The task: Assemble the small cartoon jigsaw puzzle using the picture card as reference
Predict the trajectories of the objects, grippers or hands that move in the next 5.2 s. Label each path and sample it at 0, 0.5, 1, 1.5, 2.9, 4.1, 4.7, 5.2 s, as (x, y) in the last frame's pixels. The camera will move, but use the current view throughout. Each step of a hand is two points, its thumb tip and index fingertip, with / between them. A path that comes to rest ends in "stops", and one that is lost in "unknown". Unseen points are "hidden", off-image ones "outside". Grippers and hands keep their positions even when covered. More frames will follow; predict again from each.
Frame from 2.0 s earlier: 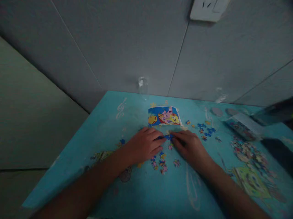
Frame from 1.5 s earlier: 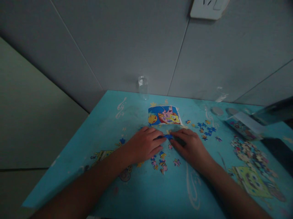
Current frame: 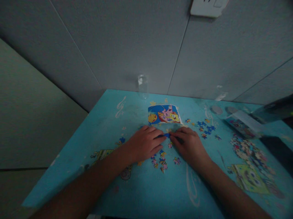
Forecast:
blue puzzle piece: (170, 135) (178, 132) (178, 133) (178, 134) (178, 135) (174, 136) (177, 135) (177, 136)
left hand: (163, 147)/(167, 139) (163, 148)/(167, 139) (163, 147)/(166, 141) (169, 166)/(169, 157) (167, 160)/(170, 147) (167, 160)/(170, 148) (166, 156)/(170, 147) (160, 145)/(161, 141)
right hand: (172, 137)/(170, 136) (183, 130)/(179, 127) (182, 136)/(178, 131) (182, 138)/(178, 133) (183, 138)/(181, 133) (179, 140)/(171, 135) (185, 137)/(177, 132) (183, 143)/(176, 139)

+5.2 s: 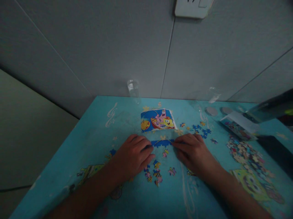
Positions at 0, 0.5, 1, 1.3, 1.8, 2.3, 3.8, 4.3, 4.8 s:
left hand: (154, 155)/(155, 150) (153, 153)/(156, 147) (149, 149)/(149, 149) (149, 151)/(149, 151) (149, 156)/(146, 158) (150, 151)/(154, 145) (150, 151)/(154, 146) (151, 152)/(156, 145) (135, 134)/(139, 129)
right hand: (178, 150)/(171, 146) (180, 148)/(172, 144) (198, 135)/(191, 133) (196, 136)/(189, 134) (196, 137)/(188, 135) (190, 140)/(187, 138) (185, 147)/(189, 148) stops

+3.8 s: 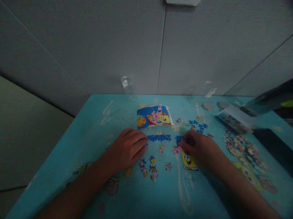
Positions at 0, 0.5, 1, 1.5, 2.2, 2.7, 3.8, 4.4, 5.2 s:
blue puzzle piece: hidden hidden hidden (130, 133) (130, 134) (130, 136) (161, 152) (161, 153) (144, 138)
left hand: (146, 147)/(150, 142) (147, 148)/(152, 141) (130, 131)/(134, 126) (119, 122)/(123, 118) (129, 135)/(131, 133) (130, 135)/(131, 134) (160, 154)/(162, 150) (160, 157)/(162, 155) (144, 141)/(146, 134)
right hand: (181, 143)/(186, 143) (181, 143)/(185, 141) (181, 143)/(185, 142) (183, 144)/(187, 143) (184, 136)/(188, 141) (184, 137)/(186, 141) (166, 155)/(164, 156) (167, 156)/(164, 157) (167, 153)/(163, 153)

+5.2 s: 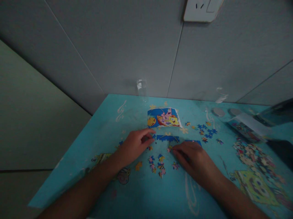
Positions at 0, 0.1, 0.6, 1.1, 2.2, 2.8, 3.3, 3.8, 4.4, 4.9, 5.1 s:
left hand: (153, 139)/(156, 134) (155, 142)/(158, 137) (158, 143)/(159, 139) (160, 144)/(160, 140) (157, 146)/(156, 146) (159, 145)/(161, 143) (158, 145)/(162, 143) (156, 144)/(161, 142) (155, 144)/(161, 143) (148, 136)/(155, 135) (148, 135)/(154, 134)
right hand: (175, 152)/(171, 152) (175, 152)/(171, 153) (174, 152)/(171, 153) (174, 153)/(171, 153) (175, 153)/(172, 154) (179, 148)/(177, 148) (182, 144)/(178, 142) (181, 144)/(177, 142) (205, 131)/(201, 128) (208, 129)/(208, 128) (208, 127)/(207, 121)

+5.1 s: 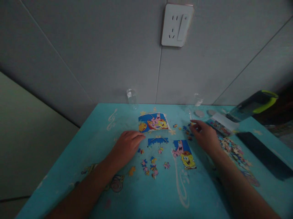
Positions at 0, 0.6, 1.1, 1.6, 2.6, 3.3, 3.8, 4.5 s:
blue puzzle piece: (190, 124) (174, 133) (160, 143) (157, 146) (177, 131) (171, 137) (170, 138) (168, 140)
left hand: (140, 140)/(146, 138) (143, 143)/(148, 137) (145, 149)/(153, 143) (146, 149)/(152, 145) (141, 144)/(148, 141) (145, 154)/(153, 153) stops
right hand: (192, 127)/(191, 122) (178, 134)/(174, 131) (164, 146)/(159, 142) (161, 148)/(158, 145) (181, 132)/(179, 129) (175, 138)/(172, 135) (173, 139)/(170, 136) (171, 141)/(168, 140)

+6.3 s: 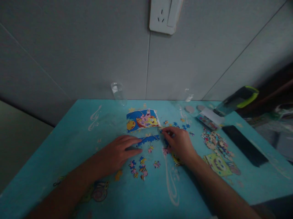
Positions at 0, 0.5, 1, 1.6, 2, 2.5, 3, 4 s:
blue puzzle piece: (162, 132) (182, 122) hidden hidden hidden hidden hidden hidden
blue puzzle piece: hidden hidden (174, 124) (175, 124) (157, 134) (144, 144) stops
left hand: (131, 152)/(143, 151) (130, 152)/(143, 151) (130, 151)/(143, 151) (131, 152)/(142, 151) (133, 153)/(143, 152) (136, 156)/(143, 151) stops
right hand: (165, 133)/(161, 132) (183, 123)/(181, 122) (177, 126)/(176, 123) (177, 125)/(177, 123) (161, 134)/(157, 131) (147, 146)/(144, 142) (147, 147)/(146, 143) (147, 149)/(145, 144)

